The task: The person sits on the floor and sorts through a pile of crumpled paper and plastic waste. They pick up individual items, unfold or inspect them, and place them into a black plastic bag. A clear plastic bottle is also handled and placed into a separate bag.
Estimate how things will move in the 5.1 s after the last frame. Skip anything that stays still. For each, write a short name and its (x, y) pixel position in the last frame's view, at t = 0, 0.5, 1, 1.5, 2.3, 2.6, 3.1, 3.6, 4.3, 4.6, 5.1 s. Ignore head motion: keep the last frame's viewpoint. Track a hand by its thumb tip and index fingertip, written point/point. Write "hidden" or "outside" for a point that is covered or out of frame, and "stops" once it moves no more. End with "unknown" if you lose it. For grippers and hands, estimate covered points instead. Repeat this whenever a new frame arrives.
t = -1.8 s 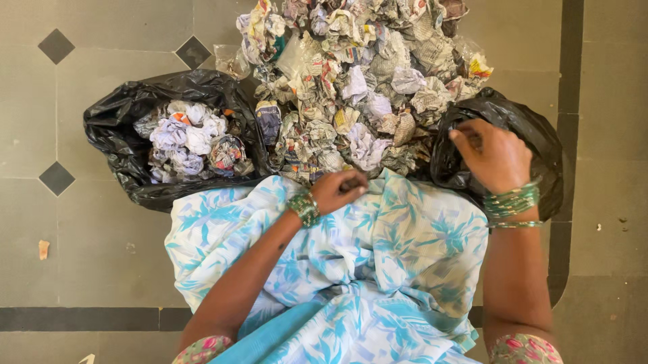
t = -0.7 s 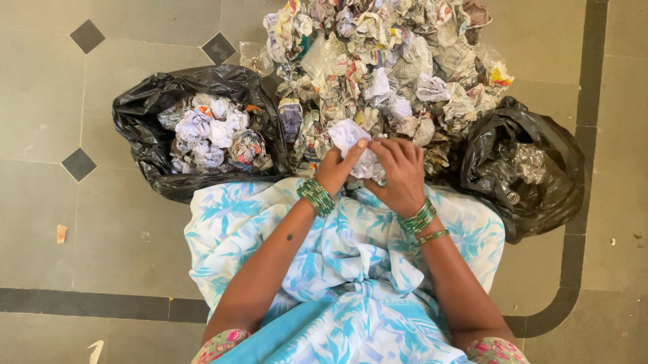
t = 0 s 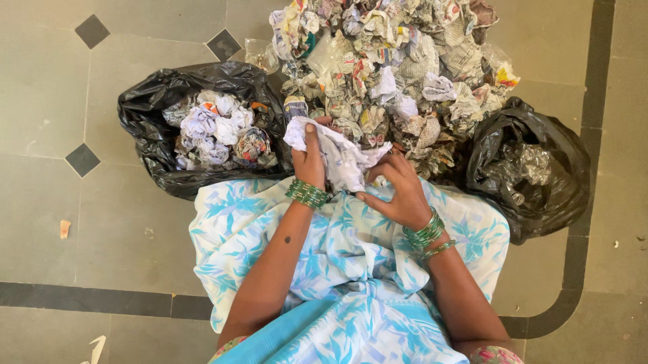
white paper sheet with blue marks: (338, 154) (361, 167) (370, 156) (366, 149) (372, 147) (375, 154) (427, 157) (394, 158) (381, 158) (391, 152) (362, 153)
left hand: (310, 125)/(329, 120) (350, 138)/(355, 132) (327, 149)/(331, 149) (299, 123)/(307, 121) (347, 163)/(342, 147) (356, 176)/(354, 173) (326, 193)/(323, 188) (364, 176)/(357, 138) (336, 126)/(342, 127) (344, 144)/(342, 130) (338, 151)/(339, 143)
right hand: (364, 194)/(376, 179) (379, 162)/(382, 154) (406, 154)/(410, 145) (419, 149)/(413, 151) (420, 151)/(416, 147) (411, 140)/(410, 127) (476, 129)/(470, 123) (432, 130)/(430, 135) (427, 135)/(414, 147) (448, 131)/(434, 144) (387, 166)/(403, 126)

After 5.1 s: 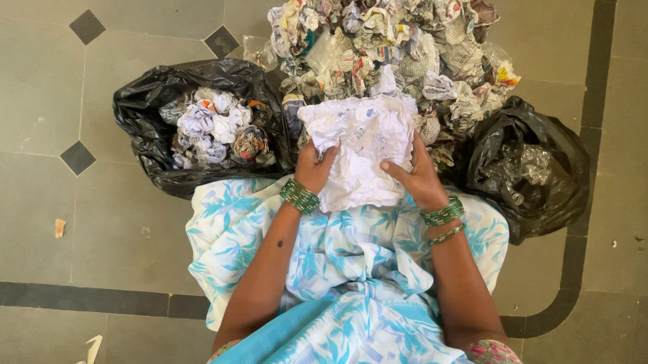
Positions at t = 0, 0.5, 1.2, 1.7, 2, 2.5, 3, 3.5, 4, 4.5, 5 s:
white paper sheet with blue marks: (360, 151) (371, 143) (369, 164) (363, 168) (358, 162) (355, 162) (325, 150) (244, 130) (265, 128) (253, 132) hidden
left hand: (336, 148)/(337, 140) (341, 161)/(344, 148) (347, 147)/(363, 142) (358, 154)/(367, 145) (333, 141)/(366, 143) (355, 168)/(356, 156) (301, 182)/(285, 155) (303, 187)/(289, 176) (283, 162)/(269, 162) (252, 147)/(249, 130) (265, 154)/(252, 117)
right hand: (386, 164)/(402, 123) (410, 155)/(399, 150) (387, 170)/(375, 162) (357, 169)/(352, 142) (347, 177)/(344, 151) (406, 134)/(391, 156) (327, 125)/(318, 135) (257, 149)/(252, 123) (281, 152)/(276, 128) (284, 164)/(283, 135) (299, 158)/(287, 130)

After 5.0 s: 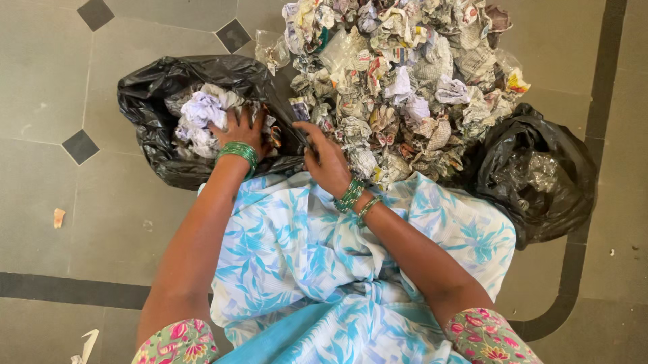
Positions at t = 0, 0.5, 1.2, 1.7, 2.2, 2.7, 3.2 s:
crumpled newspaper ball: (361, 163) (364, 160) (367, 156) (390, 159) (367, 154) (377, 150) (366, 142)
left hand: (272, 148)/(261, 110) (275, 147)/(267, 117) (360, 160)/(362, 138) (377, 160)/(373, 137) (356, 140)/(354, 134) (367, 160)/(359, 130) (367, 149)/(350, 126)
right hand: (309, 153)/(298, 124) (346, 159)/(339, 142) (367, 168)/(371, 137) (410, 139)/(400, 133) (375, 152)/(383, 135) (400, 137)/(400, 135) (383, 158)/(384, 138)

